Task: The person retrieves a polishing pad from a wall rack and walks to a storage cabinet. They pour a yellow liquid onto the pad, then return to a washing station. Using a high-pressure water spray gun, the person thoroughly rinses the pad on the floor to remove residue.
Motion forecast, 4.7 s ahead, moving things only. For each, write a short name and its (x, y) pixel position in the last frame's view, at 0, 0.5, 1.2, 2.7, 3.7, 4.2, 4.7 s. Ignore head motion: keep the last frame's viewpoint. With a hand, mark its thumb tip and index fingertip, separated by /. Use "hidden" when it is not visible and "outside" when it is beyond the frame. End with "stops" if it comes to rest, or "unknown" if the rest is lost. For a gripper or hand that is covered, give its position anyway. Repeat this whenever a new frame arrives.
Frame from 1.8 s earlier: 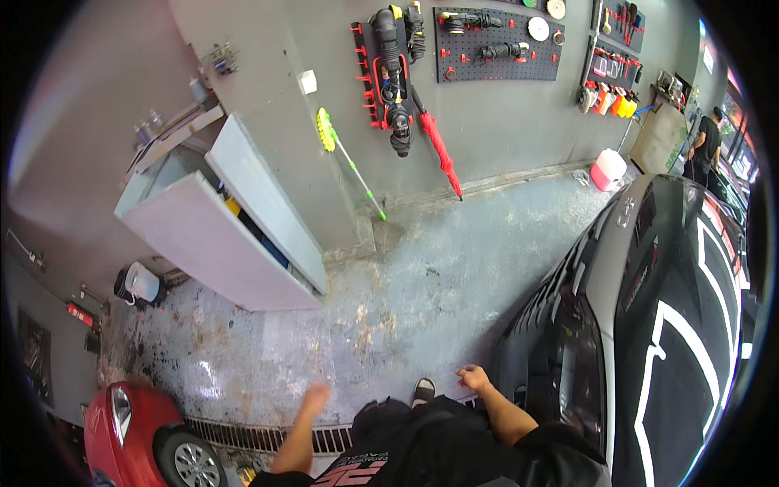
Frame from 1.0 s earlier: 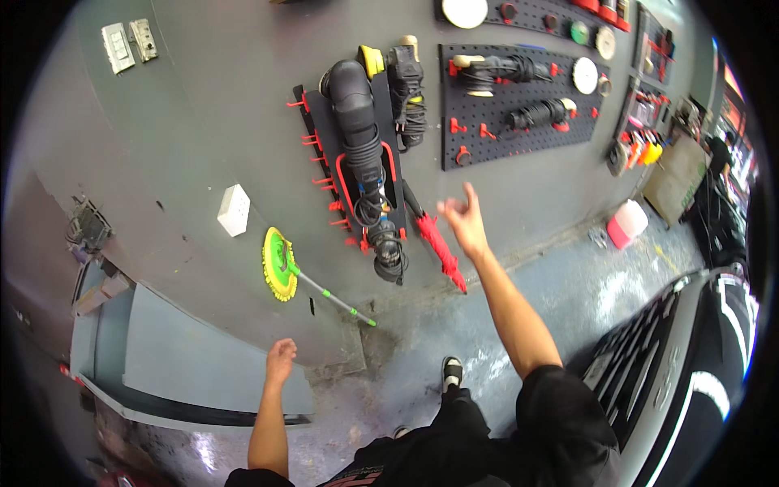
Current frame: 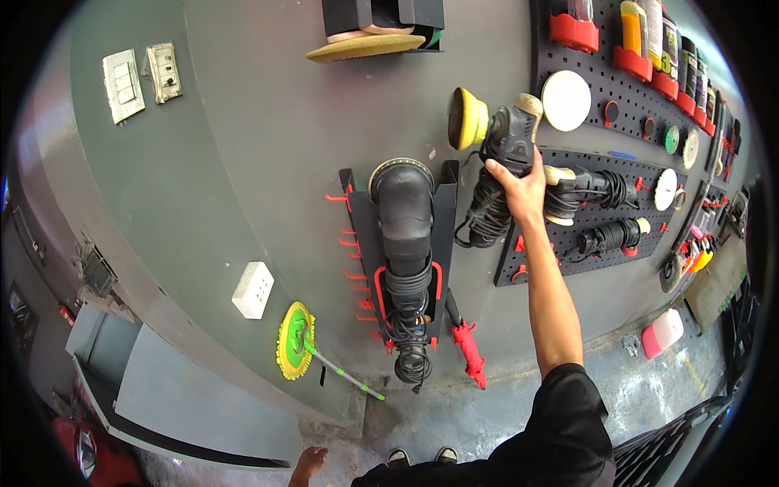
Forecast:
black corded polisher with beige knob: (502, 170) (509, 327) (560, 393) (551, 417) (525, 410) (518, 335) (492, 198)
round yellow polishing pad with dark face: (463, 118) (501, 264) (552, 352) (548, 388) (525, 396) (448, 402) (400, 375)
left hand: (325, 450)/(327, 449) (424, 346)/(424, 301) (560, 379)/(550, 336) (553, 394)/(524, 372) (500, 361)/(500, 372) (411, 378)/(421, 391) (377, 334)/(399, 356)
right hand: (490, 165)/(521, 143) (515, 304)/(513, 266) (537, 383)/(542, 356) (538, 413)/(558, 385) (513, 408)/(530, 377) (504, 332)/(531, 304) (477, 192)/(515, 161)

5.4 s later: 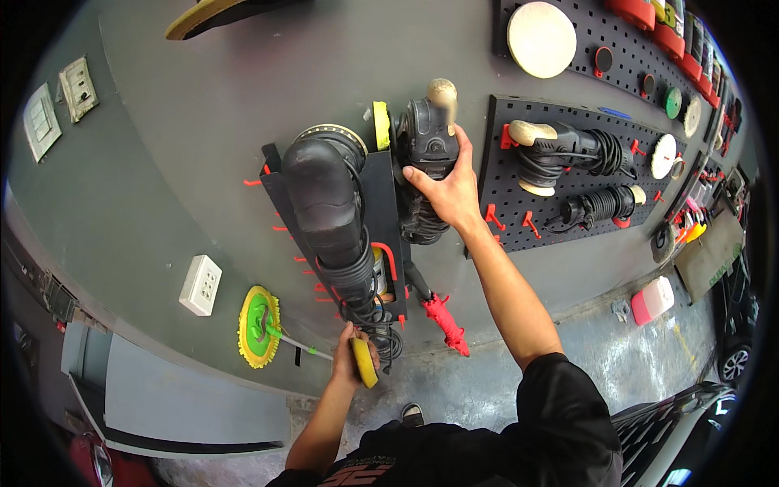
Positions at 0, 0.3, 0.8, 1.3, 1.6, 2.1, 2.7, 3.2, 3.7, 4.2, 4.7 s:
black corded polisher with beige knob: (426, 164) (423, 186) stops
round yellow polishing pad with dark face: (364, 362) (409, 363) (530, 366) (610, 343) (642, 316) (685, 303) (701, 287) (693, 302) (695, 286) (707, 268) (720, 276)
left hand: (347, 322)/(364, 341) (393, 333)/(414, 345) (532, 341)/(522, 347) (611, 325)/(605, 337) (650, 296)/(640, 306) (688, 295)/(683, 298) (703, 277)/(702, 280) (692, 294)/(691, 299) (693, 274)/(694, 282) (705, 260)/(707, 263) (720, 270)/(718, 268)
right hand: (408, 172)/(457, 128) (440, 209)/(482, 165) (538, 362)/(536, 353) (626, 334)/(616, 335) (653, 338)/(646, 342) (690, 321)/(686, 321) (702, 291)/(701, 288) (709, 302)/(705, 301) (703, 307)/(700, 308) (701, 362)/(699, 363) (711, 299)/(708, 302)

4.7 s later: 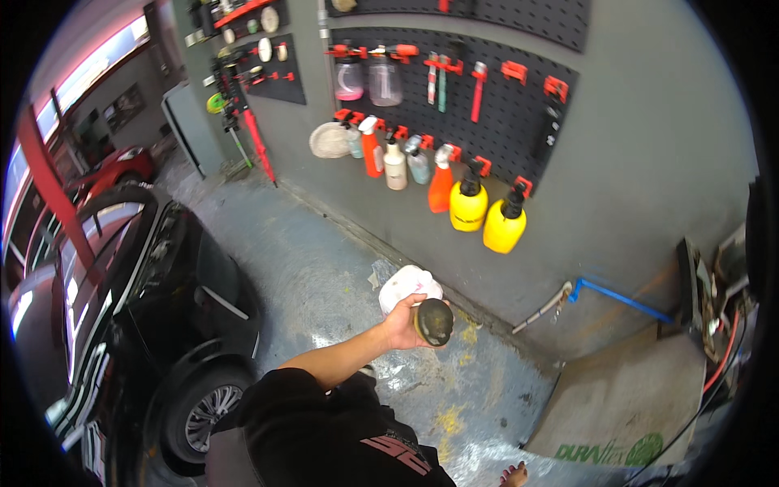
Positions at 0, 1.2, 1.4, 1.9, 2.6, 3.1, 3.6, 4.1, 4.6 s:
round yellow polishing pad with dark face: (433, 321) (232, 168) (222, 157) (205, 141) (177, 129) (165, 124) (152, 137) (142, 142) (145, 144)
left hand: (425, 293)/(451, 305) (224, 164)/(232, 161) (210, 157)/(222, 150) (196, 143)/(205, 137) (173, 145)/(177, 144) (165, 125)/(170, 124) (150, 134)/(155, 135) (141, 138)/(146, 139) (145, 142)/(149, 142)
right hand: (520, 460)/(519, 461) (358, 268)/(363, 268) (303, 188)/(303, 192) (299, 189)/(299, 191) (170, 138)/(167, 137) (162, 123)/(164, 119) (165, 122)/(172, 116) (156, 138)/(161, 133) (153, 147)/(159, 142)

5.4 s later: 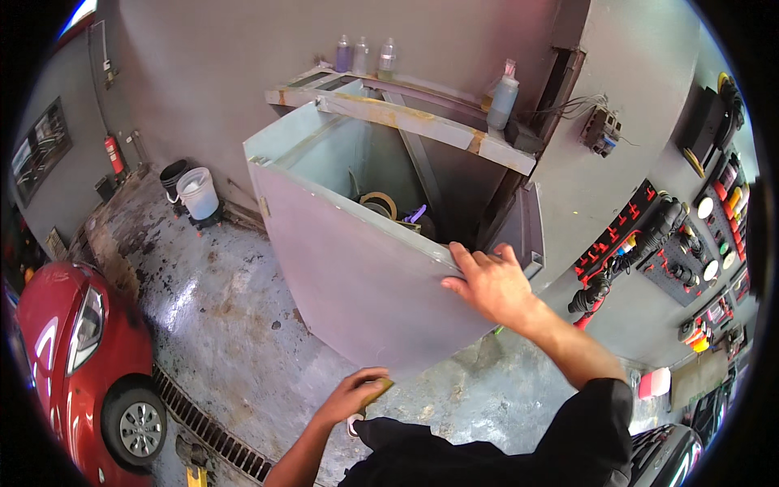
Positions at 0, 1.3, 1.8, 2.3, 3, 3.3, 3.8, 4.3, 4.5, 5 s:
round yellow polishing pad with dark face: (377, 390) (218, 192) (218, 258) (165, 256) (136, 233) (149, 235) (180, 269) (206, 331) (203, 325) (151, 267)
gray metal cabinet door: (365, 280) (385, 284) (382, 283) (372, 282) stops
left hand: (382, 384)/(389, 373) (207, 177)/(225, 180) (203, 248)/(224, 242) (153, 249)/(169, 242) (132, 221)/(142, 220) (150, 219)/(159, 226) (187, 244)/(194, 266) (220, 305)/(228, 331) (219, 302)/(222, 326) (152, 245)/(164, 257)
right hand: (448, 284)/(458, 245) (495, 250)/(520, 247) (538, 254)/(552, 245) unknown

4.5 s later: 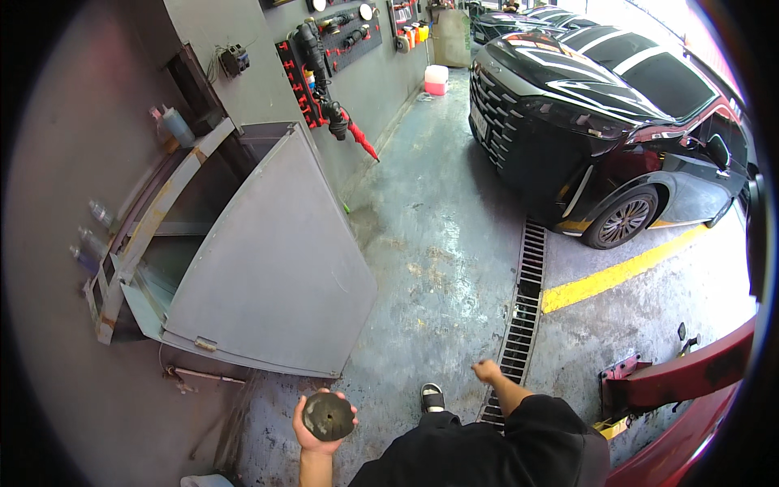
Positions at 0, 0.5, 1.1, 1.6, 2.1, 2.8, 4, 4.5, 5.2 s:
round yellow polishing pad with dark face: (327, 416) outside outside outside hidden hidden hidden hidden hidden
left hand: (300, 398)/(323, 391) outside/(268, 484) outside outside unknown
right hand: (468, 365)/(475, 366) (399, 403)/(407, 399) (341, 429)/(349, 425) (205, 482)/(208, 482) outside unknown

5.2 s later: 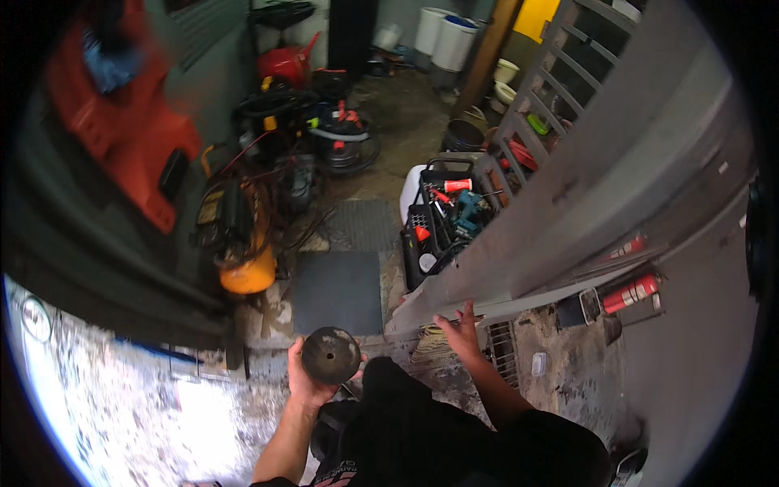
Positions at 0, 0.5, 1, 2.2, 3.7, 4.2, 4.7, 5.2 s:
round yellow polishing pad with dark face: (331, 356) (348, 177) (418, 89) (473, 95) (466, 73) (407, 103) (366, 203) (357, 320)
clear bottle of yellow liquid: (538, 122) (538, 122) (538, 122) (538, 122) (477, 45) (354, 95) (315, 195) (321, 338)
left hand: (301, 337)/(340, 329) (346, 152)/(360, 161) (412, 75)/(432, 81) (483, 96)/(479, 101) (485, 80)/(470, 76) (425, 110)/(401, 110) (392, 221)/(362, 220) (387, 348)/(351, 351)
right hand: (440, 314)/(469, 299) (374, 279)/(390, 279) (436, 169)/(447, 174) (572, 115)/(584, 126) (473, 39)/(491, 44) (376, 81)/(361, 91) (326, 175)/(328, 185) (309, 319)/(326, 349)

